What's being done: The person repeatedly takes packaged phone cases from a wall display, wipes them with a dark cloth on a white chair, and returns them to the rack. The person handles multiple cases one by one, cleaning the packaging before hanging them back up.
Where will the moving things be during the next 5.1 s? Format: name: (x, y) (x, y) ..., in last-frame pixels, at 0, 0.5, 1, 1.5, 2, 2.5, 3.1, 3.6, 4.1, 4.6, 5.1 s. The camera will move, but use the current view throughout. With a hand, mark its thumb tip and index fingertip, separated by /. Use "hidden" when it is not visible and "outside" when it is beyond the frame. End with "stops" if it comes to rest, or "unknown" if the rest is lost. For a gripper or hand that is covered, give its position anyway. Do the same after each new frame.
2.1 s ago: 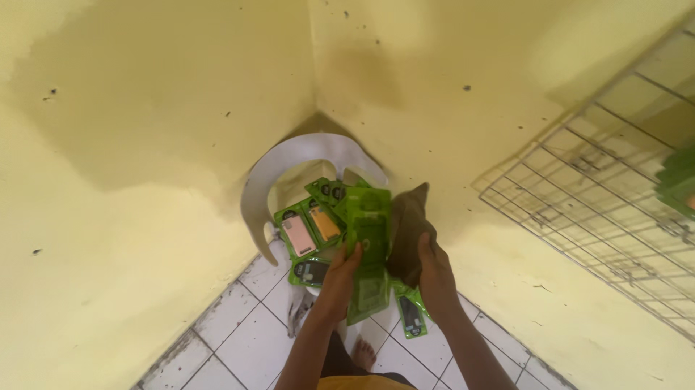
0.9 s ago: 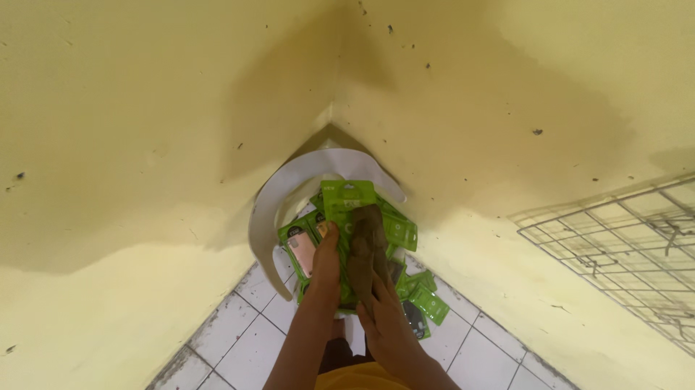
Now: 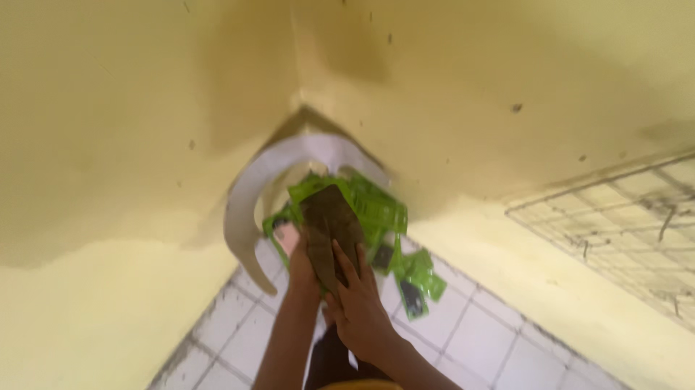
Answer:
dark cloth: (329, 230) (333, 267) (343, 243) stops
green package with black patterned case: (324, 225) (298, 268) (310, 287) (401, 298) outside outside outside hidden hidden hidden hidden
left hand: (306, 226)/(325, 218) (283, 258)/(289, 248) (298, 273)/(308, 267) (408, 318)/(398, 288) outside/(553, 365) outside outside unknown
right hand: (332, 292)/(322, 262) (343, 265)/(349, 252) (360, 349)/(357, 340) (423, 331)/(406, 321) outside outside outside unknown

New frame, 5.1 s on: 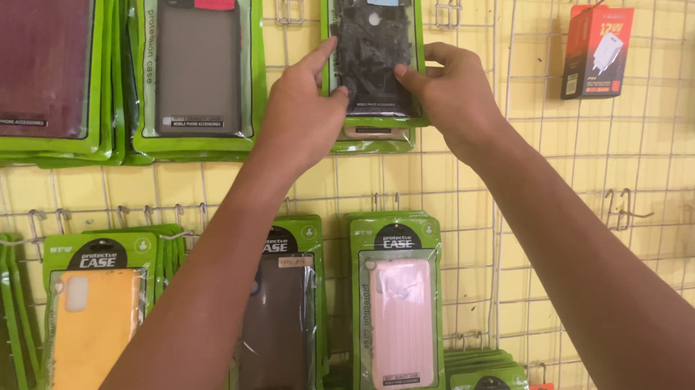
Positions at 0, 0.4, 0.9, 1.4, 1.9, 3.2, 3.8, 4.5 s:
green package with black patterned case: (375, 46) (376, 69) (385, 135) hidden hidden hidden hidden hidden
left hand: (345, 91)/(327, 35) (349, 118)/(336, 61) (330, 267)/(316, 213) outside unknown
right hand: (400, 69)/(406, 59) (399, 95)/(420, 85) (416, 215)/(432, 193) outside outside outside outside outside

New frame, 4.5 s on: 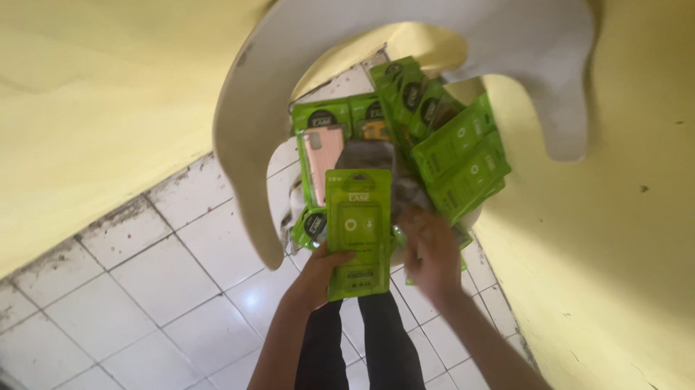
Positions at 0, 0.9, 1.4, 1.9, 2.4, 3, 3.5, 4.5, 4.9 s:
dark cloth: (397, 186) (394, 213) outside outside hidden hidden hidden hidden hidden
green package with grey and red case: (358, 232) (339, 276) (334, 299) outside hidden hidden hidden hidden hidden
left hand: (350, 253)/(354, 238) (333, 300)/(325, 269) (305, 351)/(312, 288) outside/(330, 363) unknown
right hand: (407, 233)/(402, 226) (412, 219)/(427, 212) outside/(522, 368) outside unknown

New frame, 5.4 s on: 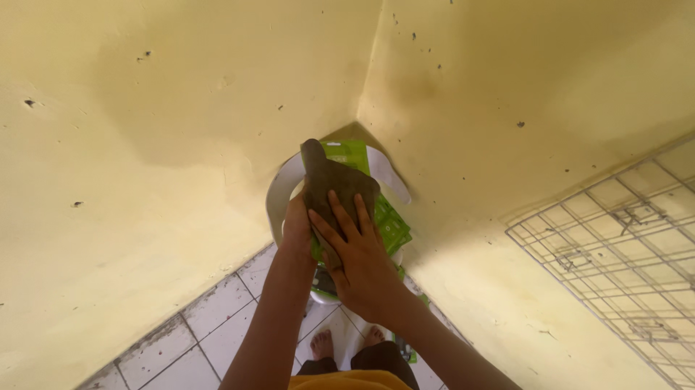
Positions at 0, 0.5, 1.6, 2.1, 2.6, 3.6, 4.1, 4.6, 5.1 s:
dark cloth: (339, 190) (364, 265) (429, 230) (365, 172) (338, 176) (386, 249) (383, 225) (367, 239) (367, 239)
green package with grey and red case: (343, 200) (320, 173) (340, 221) (351, 213) (334, 187) (342, 233) (351, 294) (355, 272) (406, 284)
left hand: (308, 180)/(335, 174) (289, 162)/(319, 154) (327, 200)/(353, 198) (333, 190)/(364, 181) (306, 167)/(338, 156) (325, 212)/(339, 217) (335, 279)/(342, 282) (339, 255)/(348, 260) (386, 257)/(402, 260)
right hand: (325, 252)/(312, 212) (377, 291)/(358, 281) (466, 217)/(453, 212) (326, 203)/(355, 135) (312, 230)/(305, 183) (394, 254)/(396, 236) (369, 236)/(374, 219) (375, 250)/(377, 243) (423, 293)/(434, 271)

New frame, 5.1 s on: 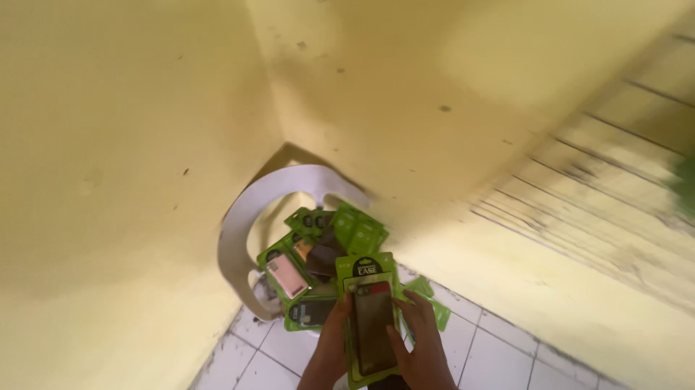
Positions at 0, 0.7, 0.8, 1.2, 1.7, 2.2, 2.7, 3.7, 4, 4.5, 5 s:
green package with grey and red case: (371, 320) outside outside outside hidden hidden hidden hidden hidden hidden hidden
left hand: (343, 295)/(364, 288) outside outside outside unknown
right hand: (391, 327)/(396, 298) outside outside outside unknown

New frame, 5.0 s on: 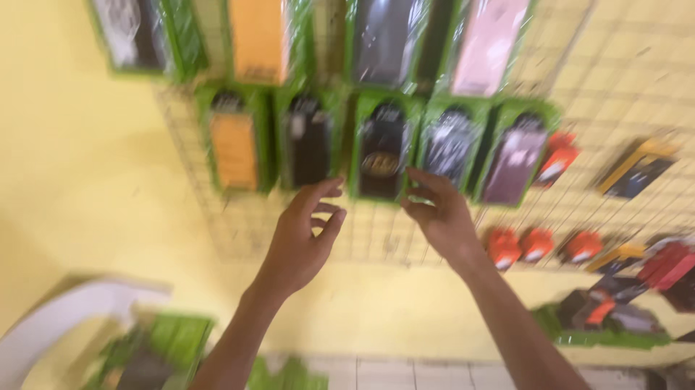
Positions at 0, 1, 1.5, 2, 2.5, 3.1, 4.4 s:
dark cloth: (147, 368) (147, 368) (147, 368) (168, 361) (174, 362) (232, 355) outside
green phone case package: hidden (208, 341) (208, 341) (208, 341) (208, 341) (208, 341) outside
left hand: (340, 214)/(339, 179) outside outside/(107, 388) (157, 376)/(149, 372) (170, 364)/(170, 360) (173, 350)/(161, 337) outside
right hand: (404, 203)/(406, 169) outside (165, 383)/(165, 375) (185, 376)/(186, 381) (184, 359)/(185, 371) (230, 348)/(235, 352) outside

